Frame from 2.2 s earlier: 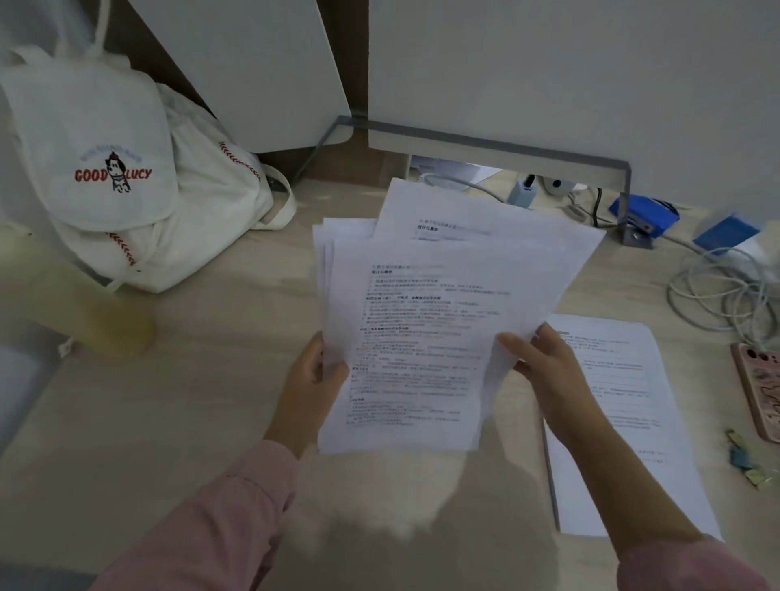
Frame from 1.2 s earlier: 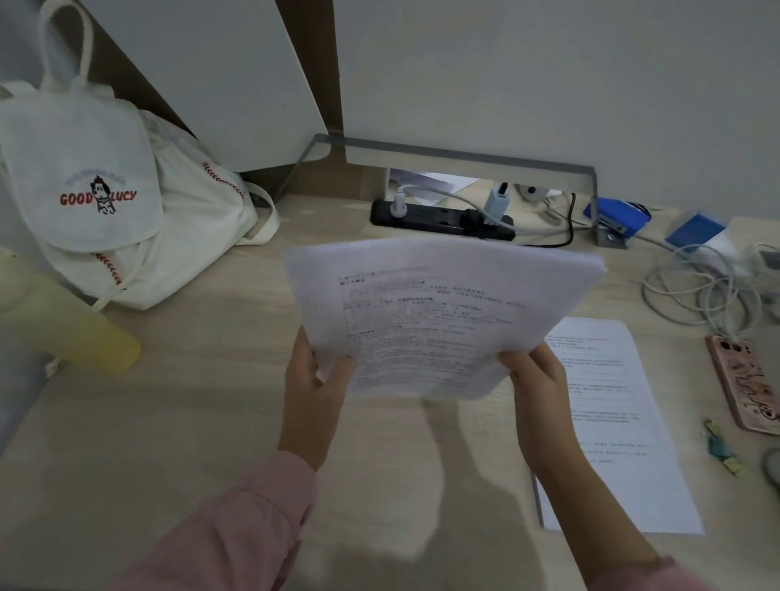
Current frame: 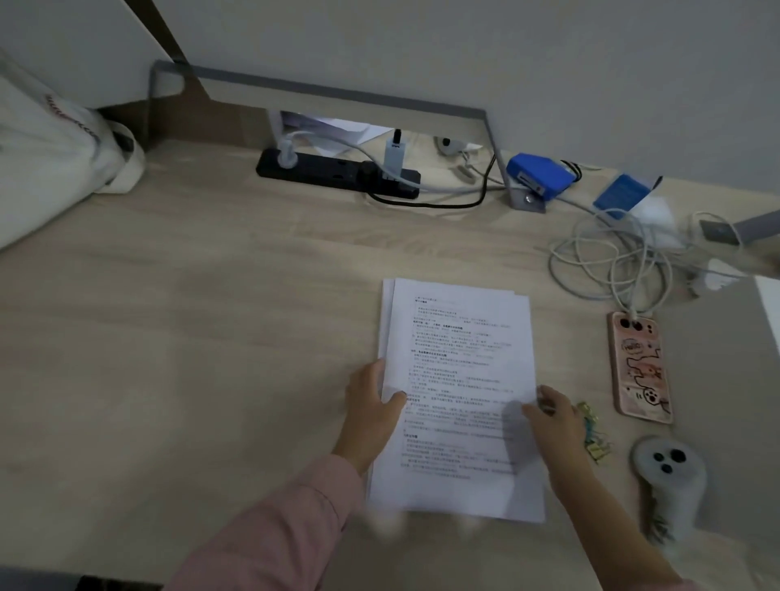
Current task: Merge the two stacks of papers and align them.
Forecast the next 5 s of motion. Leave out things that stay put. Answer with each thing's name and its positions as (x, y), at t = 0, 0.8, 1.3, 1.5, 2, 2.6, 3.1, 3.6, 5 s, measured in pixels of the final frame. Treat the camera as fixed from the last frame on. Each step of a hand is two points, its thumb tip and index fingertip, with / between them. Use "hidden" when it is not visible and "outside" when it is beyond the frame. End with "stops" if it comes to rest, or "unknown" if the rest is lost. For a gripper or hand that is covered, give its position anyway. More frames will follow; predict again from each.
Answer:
stack of printed papers: (458, 396) (291, 390) (223, 275) (217, 255) (169, 261) (193, 261) (188, 277) (228, 295) (250, 324)
left hand: (404, 392)/(397, 359) (229, 397)/(231, 373) (130, 305)/(139, 288) (126, 294)/(126, 266) outside (76, 257)/(72, 232) (43, 255)/(43, 226) (189, 210)/(200, 180) (140, 313)/(145, 303)
right hand: (519, 404)/(527, 391) (345, 377)/(337, 349) (302, 298)/(275, 277) (289, 291)/(272, 268) (302, 296)/(282, 283) (308, 283)/(279, 258) (303, 301)/(273, 286) (303, 305)/(277, 290) (351, 343)/(333, 323)

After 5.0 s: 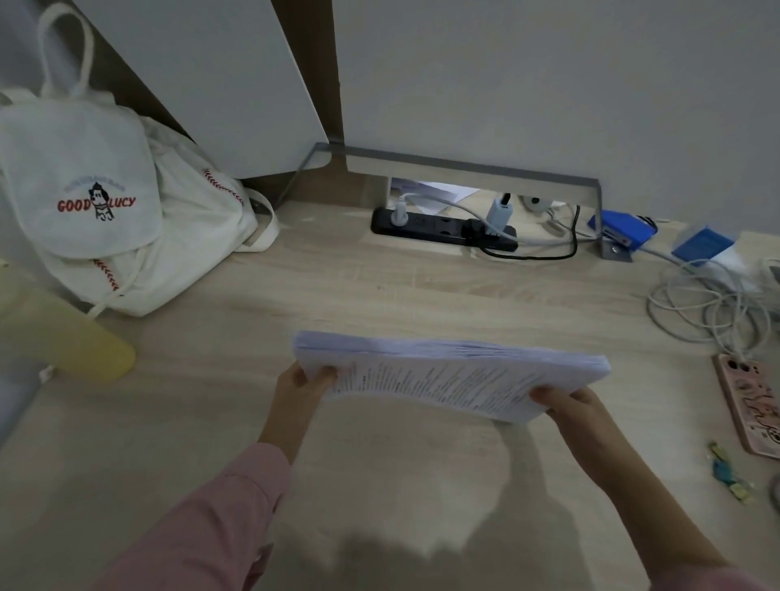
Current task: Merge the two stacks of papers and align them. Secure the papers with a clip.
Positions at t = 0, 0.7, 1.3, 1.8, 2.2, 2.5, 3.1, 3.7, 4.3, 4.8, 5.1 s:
stack of printed papers: (441, 375) (435, 396) (413, 351) (469, 345) (471, 346) (505, 368) (522, 449) (450, 439) (417, 439) stops
yellow binder clip: (718, 451) (718, 451) (718, 451) (718, 451) (718, 451) (718, 451) hidden hidden (529, 376) (438, 354) (433, 347)
teal binder clip: (724, 472) (724, 472) (724, 472) (724, 472) (724, 472) (724, 472) (723, 467) (604, 429) (510, 398) stops
left hand: (341, 366)/(342, 357) (329, 377)/(342, 376) (351, 324)/(351, 303) (386, 343)/(397, 325) (397, 349)/(403, 326) (459, 344)/(468, 330) (506, 404)/(507, 390) (419, 407)/(412, 402) (366, 401)/(345, 392) (436, 358)/(440, 370) (431, 350)/(433, 366)
right hand: (532, 391)/(517, 373) (521, 393)/(505, 378) (503, 413)/(488, 384) (539, 368)/(544, 366) (531, 392)/(523, 383) (584, 396)/(573, 365) (705, 465)/(726, 437) (579, 407)/(583, 379) (543, 380)/(537, 372) (448, 352)/(432, 358) (452, 335)/(438, 368)

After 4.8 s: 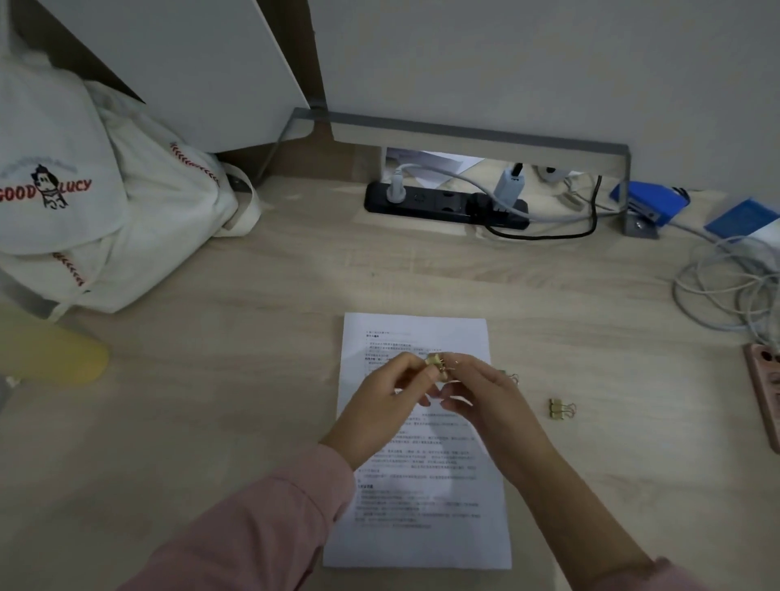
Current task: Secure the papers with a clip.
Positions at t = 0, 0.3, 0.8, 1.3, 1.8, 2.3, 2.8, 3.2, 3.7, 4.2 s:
stack of printed papers: (418, 441) (418, 441) (418, 441) (418, 441) (422, 433) (422, 433) (426, 430) (427, 424) (427, 420) (426, 417)
yellow binder clip: (435, 363) (429, 353) (407, 327) (397, 334) (396, 336) (375, 318) (379, 308) (365, 304) stops
left hand: (433, 366)/(437, 379) (427, 355)/(429, 374) (389, 331)/(392, 332) (355, 339)/(342, 331) (356, 333)/(346, 330) (350, 332)/(353, 332) (354, 328)/(354, 334) (357, 326)/(360, 320) (354, 325)/(359, 310) (353, 323)/(355, 308)
right hand: (447, 359)/(428, 366) (452, 340)/(435, 376) (416, 320)/(418, 352) (406, 327)/(404, 356) (403, 329)/(404, 356) (376, 313)/(382, 320) (381, 309)/(380, 309) (368, 293)/(367, 304) (365, 288)/(358, 296) (356, 290)/(355, 305)

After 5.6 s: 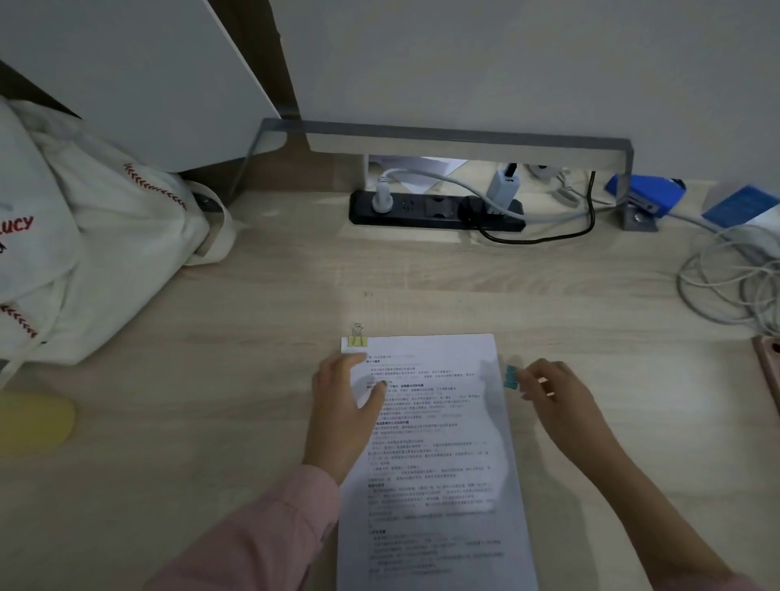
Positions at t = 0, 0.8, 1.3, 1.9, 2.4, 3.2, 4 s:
stack of printed papers: (429, 461) (429, 461) (429, 461) (432, 446) (428, 444) (427, 444) (434, 462)
teal binder clip: (513, 378) (433, 357) (433, 330) (416, 334) (421, 342) (415, 341) hidden
left hand: (384, 381)/(371, 353) (428, 355)/(438, 360) (407, 337)/(399, 314) (403, 344)/(403, 343) (402, 347)/(405, 346) (406, 341)/(404, 328) (475, 356)/(468, 341)
right hand: (519, 369)/(517, 387) (444, 337)/(425, 353) (437, 317)/(427, 320) (407, 320)/(402, 324) (408, 325)/(423, 345) (476, 311)/(466, 315) (577, 406)/(579, 417)

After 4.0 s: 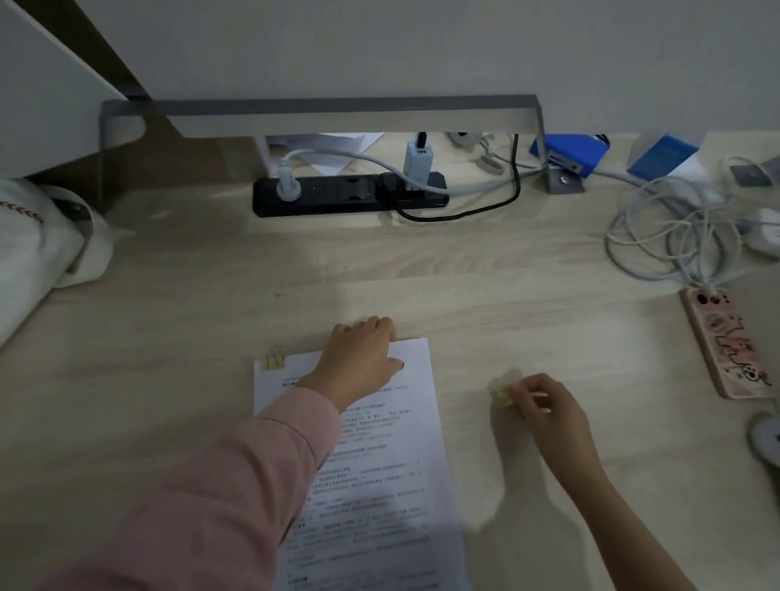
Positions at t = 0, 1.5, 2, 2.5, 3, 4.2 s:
stack of printed papers: (363, 470) (350, 463) (351, 462) (349, 465) (341, 428) (196, 359)
yellow binder clip: (274, 359) (274, 359) (274, 359) (274, 359) (203, 344) (87, 259)
yellow binder clip: (503, 395) (378, 337) (379, 339) (386, 340) (353, 282) (234, 248)
left hand: (400, 349)/(393, 333) (373, 348)/(377, 351) (375, 346)/(379, 345) (372, 346)/(376, 345) (327, 292)/(334, 291) (207, 392)/(179, 346)
right hand: (509, 387)/(511, 399) (375, 332)/(371, 336) (374, 331)/(377, 337) (384, 332)/(382, 340) (391, 400)/(379, 377) (245, 398)/(279, 338)

